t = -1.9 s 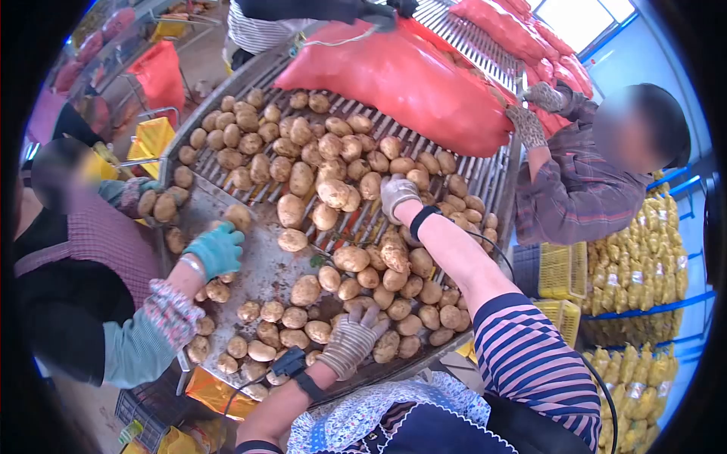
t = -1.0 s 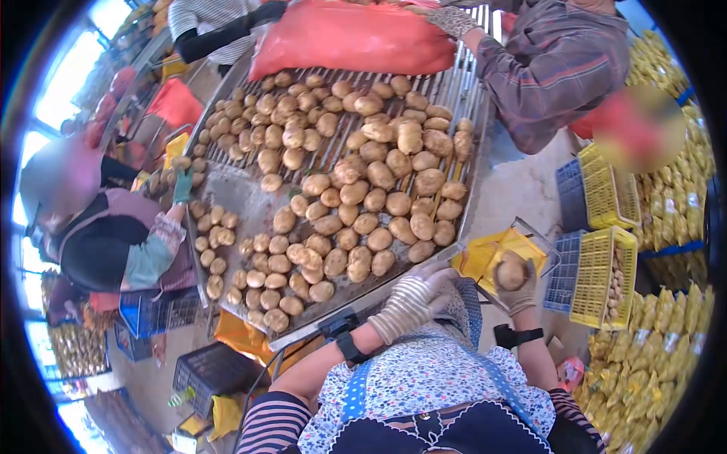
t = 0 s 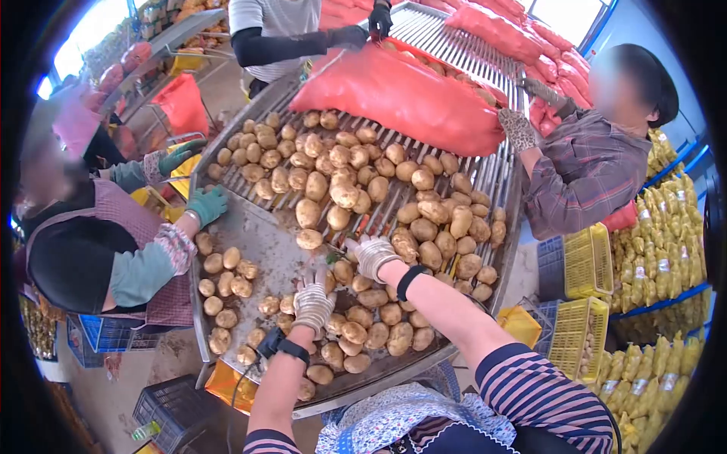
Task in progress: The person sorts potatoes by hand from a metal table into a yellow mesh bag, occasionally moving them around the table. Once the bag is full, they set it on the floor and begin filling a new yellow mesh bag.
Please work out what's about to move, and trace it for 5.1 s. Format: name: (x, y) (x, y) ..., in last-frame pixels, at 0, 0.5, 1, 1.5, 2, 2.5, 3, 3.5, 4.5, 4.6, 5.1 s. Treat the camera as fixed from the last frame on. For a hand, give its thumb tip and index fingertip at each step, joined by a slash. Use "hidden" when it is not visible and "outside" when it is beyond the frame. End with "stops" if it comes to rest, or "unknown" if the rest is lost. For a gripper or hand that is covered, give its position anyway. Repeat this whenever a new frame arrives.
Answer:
large oval potato: hidden (467, 294) (525, 344) hidden hidden hidden hidden hidden hidden hidden hidden
mottled oval potato: (309, 238) (309, 238) (309, 238) (309, 238) (299, 223) (290, 207) (264, 219) (271, 229) (498, 297) (514, 325) hidden
long pale potato: (338, 217) (338, 217) (338, 217) (338, 217) (338, 217) (313, 183) (284, 228) (291, 241) (493, 325) (505, 346) hidden
rough brown potato: hidden hidden hidden hidden hidden hidden hidden (330, 158) (531, 314) (534, 344) hidden
left hand: (331, 294)/(320, 264) (465, 312)/(449, 275) (470, 347)/(474, 322) (407, 228)/(406, 202) (330, 219)/(319, 202) (276, 198)/(290, 198) (243, 216)/(268, 202) (246, 224)/(274, 210) (505, 276)/(511, 295) (525, 307)/(523, 322) (449, 265)/(446, 235)
right hand: (362, 260)/(352, 243) (499, 271)/(479, 269) (536, 339)/(524, 338) (470, 218)/(461, 210) (337, 183)/(344, 172) (313, 195)/(319, 170) (310, 139)/(315, 141) (339, 141)/(333, 130) (544, 300)/(528, 289) (547, 329)/(534, 321) (535, 319)/(534, 309)

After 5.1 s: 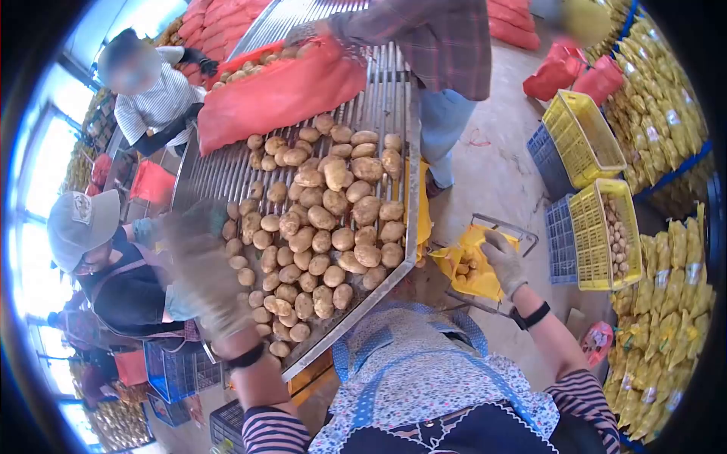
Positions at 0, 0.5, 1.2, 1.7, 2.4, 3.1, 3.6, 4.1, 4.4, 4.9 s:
pair of brown potatoes: hidden hidden (277, 158) (453, 230) hidden hidden hidden hidden hidden hidden
large pale potato: hidden hidden hidden hidden (349, 209) (314, 175) (324, 251) (480, 263) hidden hidden
left hand: (212, 245)/(207, 224) (253, 296)/(238, 281) (248, 239)/(246, 229) (262, 300)/(255, 288) (305, 320)/(287, 302) (260, 225)/(249, 206) (299, 260)/(301, 246) (222, 322)/(210, 324) (216, 301)/(207, 301) (231, 314)/(211, 306)
right hand: (483, 246)/(485, 232) (297, 177)/(312, 168) (283, 164)/(271, 156) (443, 225)/(454, 203) (354, 214)/(352, 188) (323, 185)/(309, 160) (338, 245)/(316, 235) (495, 256)/(489, 254) (360, 283)/(367, 252) (216, 309)/(208, 289)

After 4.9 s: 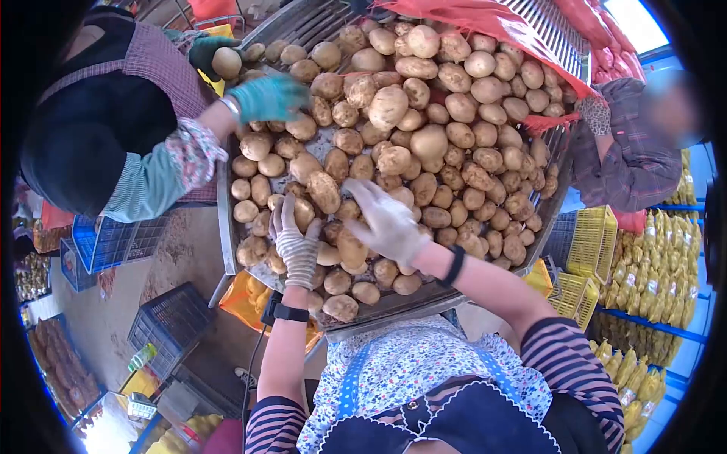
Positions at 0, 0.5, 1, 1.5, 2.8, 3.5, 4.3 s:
large round pale potato: (353, 246) (325, 232) (520, 284) (545, 313) hidden hidden hidden
lumpy brown potato: hidden (383, 197) (553, 275) hidden hidden hidden hidden
left hand: (316, 223)/(289, 196) (307, 236)/(309, 204) (537, 309)/(531, 274) (566, 328)/(562, 294) (356, 249)/(337, 210) (461, 244)/(457, 200) (520, 206)/(529, 149)
right hand: (349, 222)/(352, 183) (388, 193)/(378, 184) (556, 274)/(549, 263) (558, 313)/(547, 302) (395, 215)/(375, 192) (517, 272)/(521, 257) (559, 227)/(556, 223)

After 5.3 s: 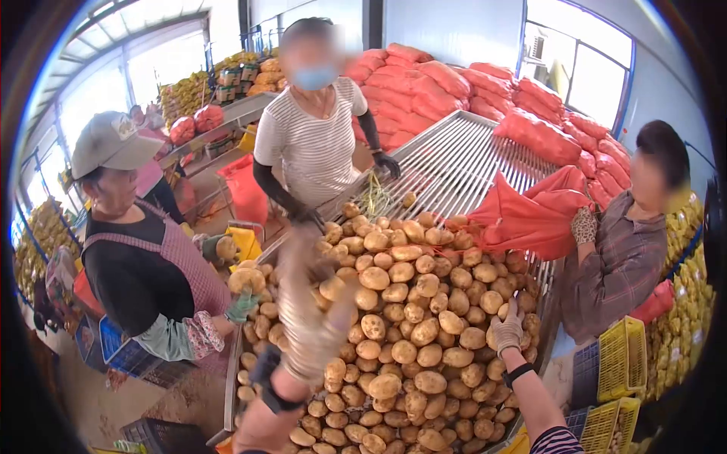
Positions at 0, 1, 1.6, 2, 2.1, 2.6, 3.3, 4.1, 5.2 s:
pair of large potatoes: (498, 329) (492, 369) outside hidden hidden hidden hidden hidden hidden
smooth oval potato: hidden (391, 379) outside hidden hidden hidden hidden hidden hidden
oval tan potato: hidden hidden hidden hidden hidden (429, 384) outside hidden hidden
left hand: (351, 285)/(306, 235) (391, 384)/(392, 365) (537, 445)/outside outside outside outside/(358, 453) outside/(373, 446) outside (325, 387)/(321, 374)
right hand: (494, 320)/(514, 298) (494, 353)/(497, 337) outside (534, 452)/(527, 449) (508, 450)/(503, 441) (432, 397)/(427, 371) outside/(420, 450) outside/(538, 452) (406, 382)/(414, 375)

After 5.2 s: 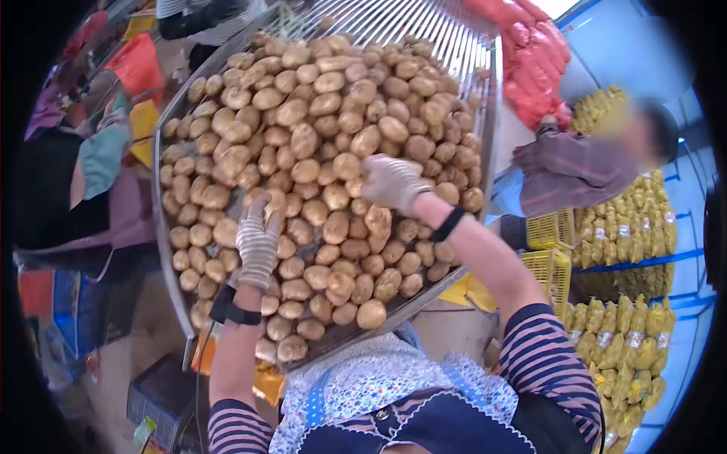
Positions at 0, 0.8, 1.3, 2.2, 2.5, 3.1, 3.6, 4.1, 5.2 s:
pair of round potatoes: (373, 173) (441, 224) hidden hidden hidden hidden hidden hidden hidden
large speckled potato: (268, 204) (342, 173) (524, 284) hidden hidden hidden hidden hidden hidden
left hand: (273, 220)/(264, 205) (320, 172)/(339, 166) (526, 303)/(522, 249) (487, 294)/(488, 272) (446, 289)/(441, 257) (276, 295)/(263, 282) (318, 194)/(285, 161) (302, 171)/(256, 139) (303, 138)/(277, 113)
right hand: (364, 191)/(369, 182) (454, 210)/(431, 206) (520, 287)/(499, 283) (516, 289)/(507, 284) (504, 245)/(524, 212) (403, 124)/(416, 99) (340, 152)/(347, 121) (331, 156)/(357, 102) (331, 115)/(376, 66)

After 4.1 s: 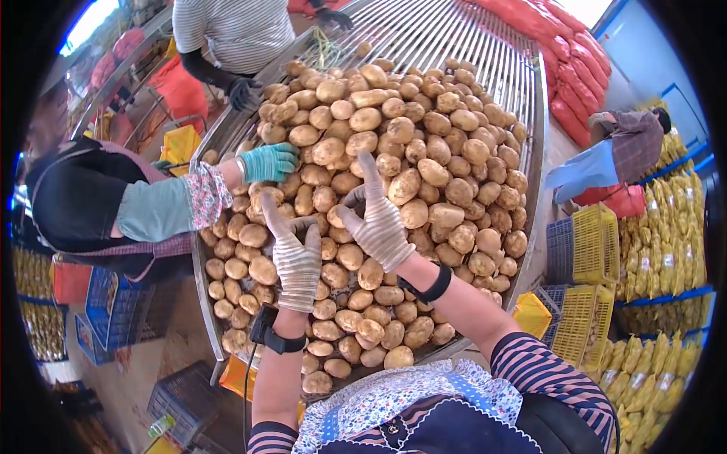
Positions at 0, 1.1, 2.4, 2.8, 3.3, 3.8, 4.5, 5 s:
large golden potato: hidden hidden hidden (328, 175) (471, 205) (533, 328) hidden hidden
oval tan potato: hidden hidden hidden (298, 132) (431, 183) (545, 322) hidden hidden
left hand: (312, 227)/(263, 195) (312, 193)/(285, 167) (272, 208)/(266, 183) (307, 148)/(300, 121) (439, 202)/(428, 172) (444, 339)/(441, 318) (308, 396)/(299, 385) (237, 352)/(231, 340)
right hand: (343, 212)/(368, 154) (339, 171)/(386, 111) (323, 151)/(320, 145) (324, 191)/(329, 152) (489, 215)/(461, 202) (551, 317)/(541, 313) (402, 320)/(398, 299) (284, 263)/(288, 247)

